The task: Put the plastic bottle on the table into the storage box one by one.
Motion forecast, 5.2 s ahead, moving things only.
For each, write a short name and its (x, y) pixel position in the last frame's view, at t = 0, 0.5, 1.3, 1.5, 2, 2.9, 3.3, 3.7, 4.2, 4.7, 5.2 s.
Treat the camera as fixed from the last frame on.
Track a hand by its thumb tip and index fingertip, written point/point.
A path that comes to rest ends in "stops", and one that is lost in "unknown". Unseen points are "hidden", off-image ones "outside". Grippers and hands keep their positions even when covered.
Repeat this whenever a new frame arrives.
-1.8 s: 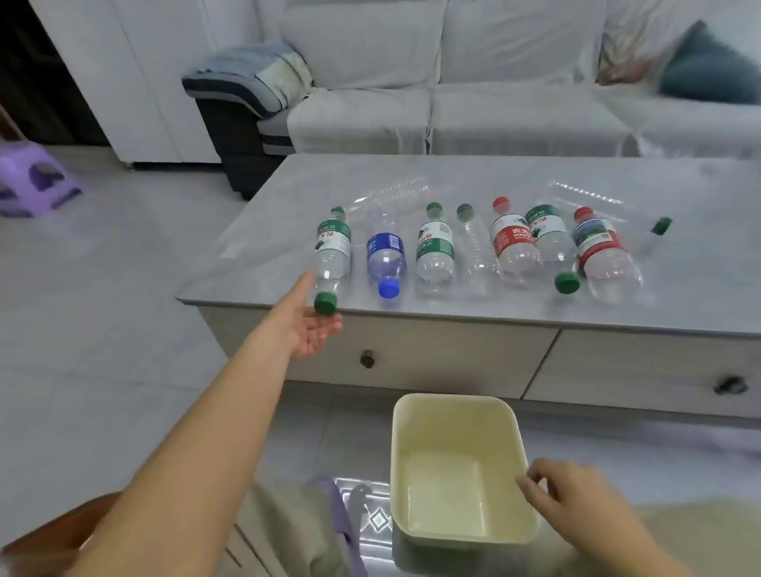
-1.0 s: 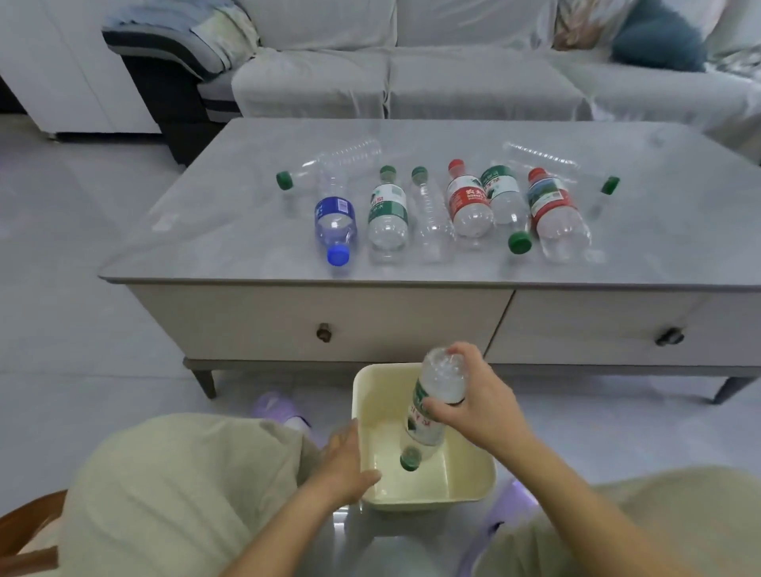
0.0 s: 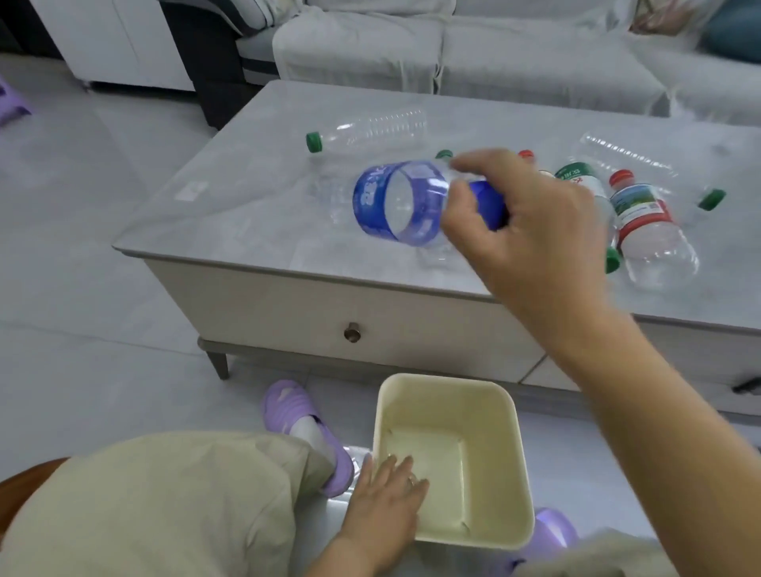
green-label plastic bottle: (430, 479) (408, 497) (408, 504) stops
blue-label plastic bottle: (402, 203) (405, 458) (408, 440) (438, 451) stops
green-label plastic bottle: (441, 244) (441, 244) (483, 202) (538, 371) (450, 507) stops
clear unlabeled bottle with green cap: (496, 214) (496, 214) (496, 214) (496, 214) (496, 214) (480, 424) (514, 518) stops
red-label plastic bottle: (531, 163) (531, 163) (531, 163) (531, 163) (531, 163) (531, 163) (531, 163) (533, 209) (498, 438) (466, 422) (454, 453)
green-label plastic bottle: (587, 193) (587, 193) (587, 193) (587, 193) (587, 193) (587, 193) (587, 193) (587, 193) (587, 193) (587, 193) (611, 208)
left hand: (407, 546)/(413, 522) (410, 526)/(406, 486) (408, 483)/(408, 430) (409, 457)/(403, 409) (424, 521)/(422, 455) (468, 392)/(454, 370) (450, 375)/(436, 348) (441, 228)/(409, 208) (500, 410)/(483, 386) (469, 413)/(458, 384) (462, 335)/(433, 290)
right hand: (456, 175)/(449, 160) (400, 450)/(412, 444) (500, 180)/(539, 128) (537, 372)/(567, 317) (461, 396)/(473, 365) (512, 423)/(513, 373) (532, 228)/(580, 195) (538, 220)/(561, 187) (513, 437)/(507, 383) (582, 270)/(625, 245) (684, 198)/(682, 209)

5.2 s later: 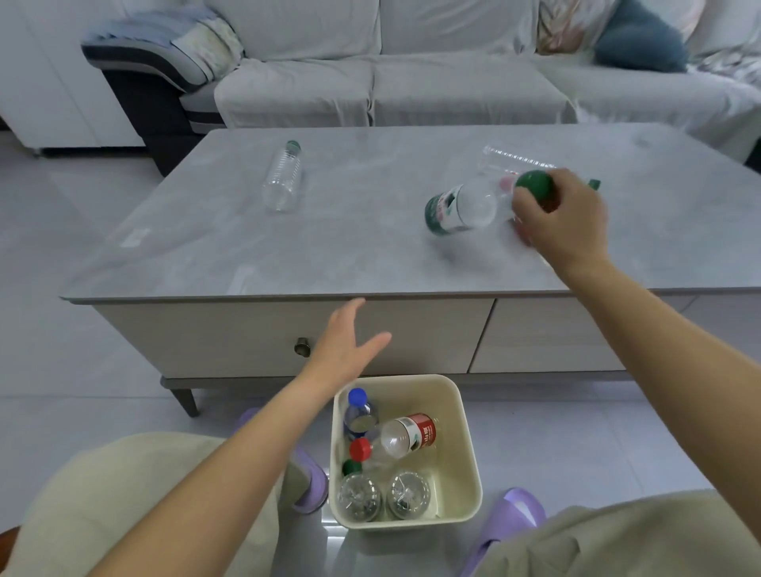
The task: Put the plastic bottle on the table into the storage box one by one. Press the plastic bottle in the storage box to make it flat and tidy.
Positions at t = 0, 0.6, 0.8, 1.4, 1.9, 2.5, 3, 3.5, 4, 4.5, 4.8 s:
red-label plastic bottle: (401, 437) (401, 437) (398, 439) (406, 438) (430, 418) (388, 402) stops
green-label plastic bottle: (473, 205) (451, 379) (450, 449) (445, 486) stops
red-capped bottle with picture label: (509, 184) (509, 184) (509, 184) (541, 213) (545, 206) (436, 405) (427, 402) stops
clear unlabeled bottle with green cap: (523, 164) (523, 164) (523, 164) (523, 164) (523, 164) (523, 164) (523, 164) (523, 164) (526, 152) (509, 267) (478, 401)
clear unlabeled bottle with green cap: (283, 177) (283, 177) (283, 177) (283, 177) (283, 177) (283, 177) (283, 177) (283, 177) (309, 171) (292, 243) (282, 266)
left hand: (386, 330)/(360, 295) (361, 388)/(337, 372) (363, 455)/(358, 432) (363, 459)/(367, 438) (435, 412)/(424, 406) (360, 404)/(348, 405) (357, 404)/(356, 407) (291, 202)/(252, 181) (309, 190)/(280, 188) (275, 261)/(272, 276) (274, 283)/(276, 297)
right hand: (524, 190)/(531, 199) (492, 339)/(499, 346) (456, 421)/(466, 408) (538, 239)/(573, 210) (564, 180)/(610, 142) (440, 428)/(441, 362) (564, 223)/(592, 194) (543, 224)/(586, 169) (546, 187)/(561, 172) (602, 242)/(603, 240) (529, 376)/(535, 353)

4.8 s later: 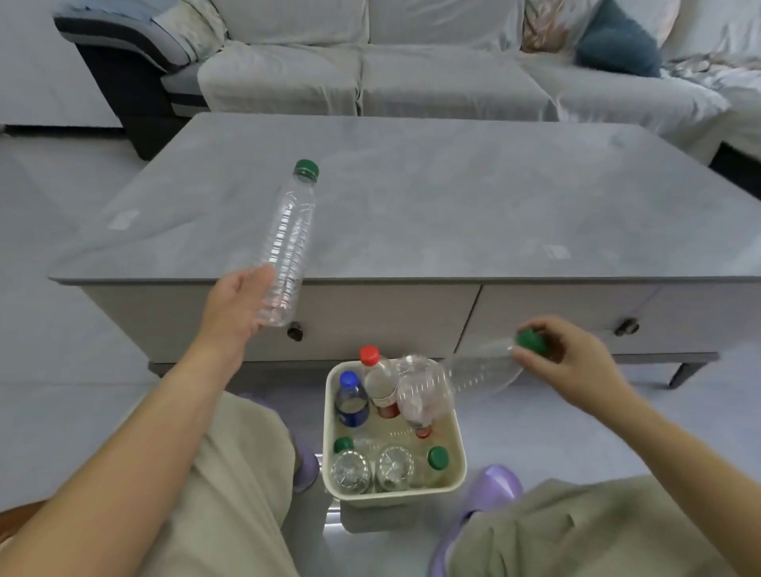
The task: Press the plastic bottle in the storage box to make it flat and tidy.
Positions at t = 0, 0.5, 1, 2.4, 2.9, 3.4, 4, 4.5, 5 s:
clear unlabeled bottle with green cap: (371, 443) (371, 443) (371, 443) (378, 424) (392, 428) stops
clear unlabeled bottle with green cap: (466, 375) (424, 411) (441, 417) stops
clear unlabeled bottle with green cap: (287, 245) (300, 245) (286, 243) (295, 238) (319, 262) (335, 413) (363, 429) hidden hidden
left hand: (274, 264)/(275, 278) (286, 265)/(286, 275) (264, 265)/(272, 276) (274, 261)/(284, 269) (275, 294)/(281, 276) (334, 410)/(329, 373) (380, 441)/(371, 392) (390, 424)/(360, 410) (387, 426)/(353, 388)
right hand: (512, 354)/(518, 333) (426, 396)/(422, 364) (360, 432)/(367, 414) (374, 410)/(377, 403) (393, 426)/(391, 398) (437, 386)/(448, 365) (428, 403)/(440, 375) (423, 418)/(436, 381) (417, 395)/(442, 368)

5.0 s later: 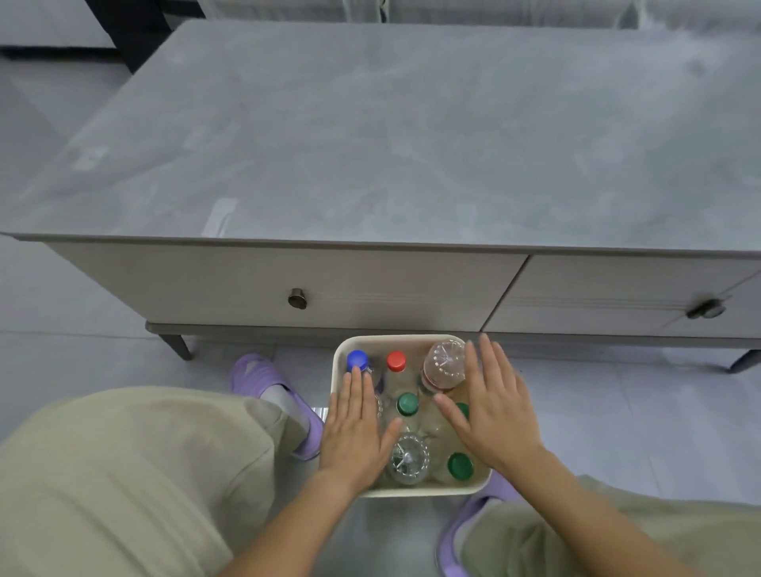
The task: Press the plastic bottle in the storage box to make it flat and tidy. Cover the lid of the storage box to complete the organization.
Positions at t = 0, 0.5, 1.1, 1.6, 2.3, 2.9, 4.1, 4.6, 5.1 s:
cream storage box: (409, 415) (409, 415) (409, 415) (409, 415) (409, 415) (408, 417) (171, 483) (166, 478) (166, 478)
left hand: (401, 418)/(364, 368) (401, 430)/(375, 389) (401, 424)/(376, 390) (402, 425)/(370, 382) (401, 433)/(378, 384) (330, 441)/(322, 442) outside outside/(10, 538) unknown
right hand: (438, 386)/(470, 351) (396, 403)/(430, 363) (403, 406)/(441, 383) (412, 412)/(447, 363) (400, 423)/(440, 367) (484, 442)/(485, 431) (193, 428)/(214, 399) outside/(36, 564) (52, 455)/(128, 420)

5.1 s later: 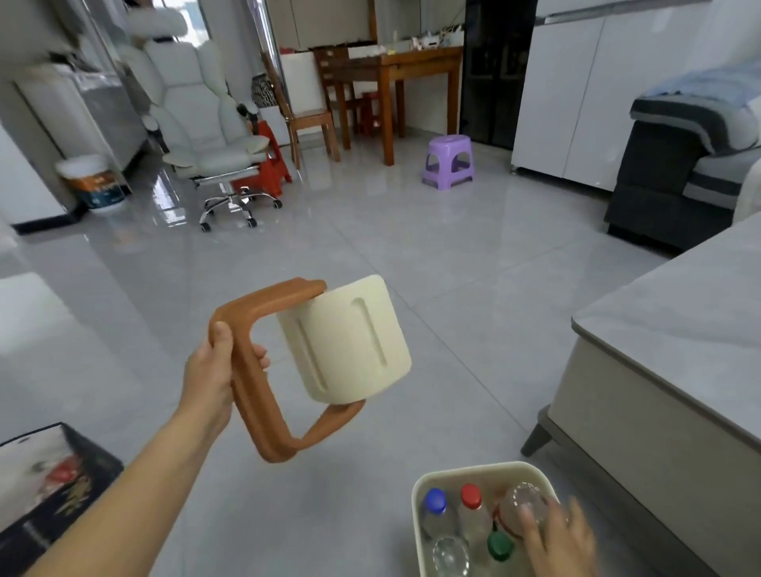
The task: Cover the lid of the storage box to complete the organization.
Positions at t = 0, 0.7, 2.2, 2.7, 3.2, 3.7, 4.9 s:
cream storage box: (490, 529) (490, 529) (490, 529) (490, 529) (490, 529) (490, 529) outside
brown and cream swing lid: (312, 357) (542, 492) (510, 538) (503, 548) (501, 550) (498, 551) (493, 534)
left hand: (222, 317)/(253, 338) (381, 400)/(418, 435) (454, 526)/(414, 485) (448, 537)/(420, 501) (437, 527)/(412, 514) (417, 538)/(429, 545) (425, 554)/(443, 563)
right hand: (519, 495)/(530, 497) (751, 469)/(660, 487) (564, 493)/(563, 483) (564, 502)/(557, 489) (560, 514)/(560, 496) (558, 518)/(560, 494) outside/(519, 513)

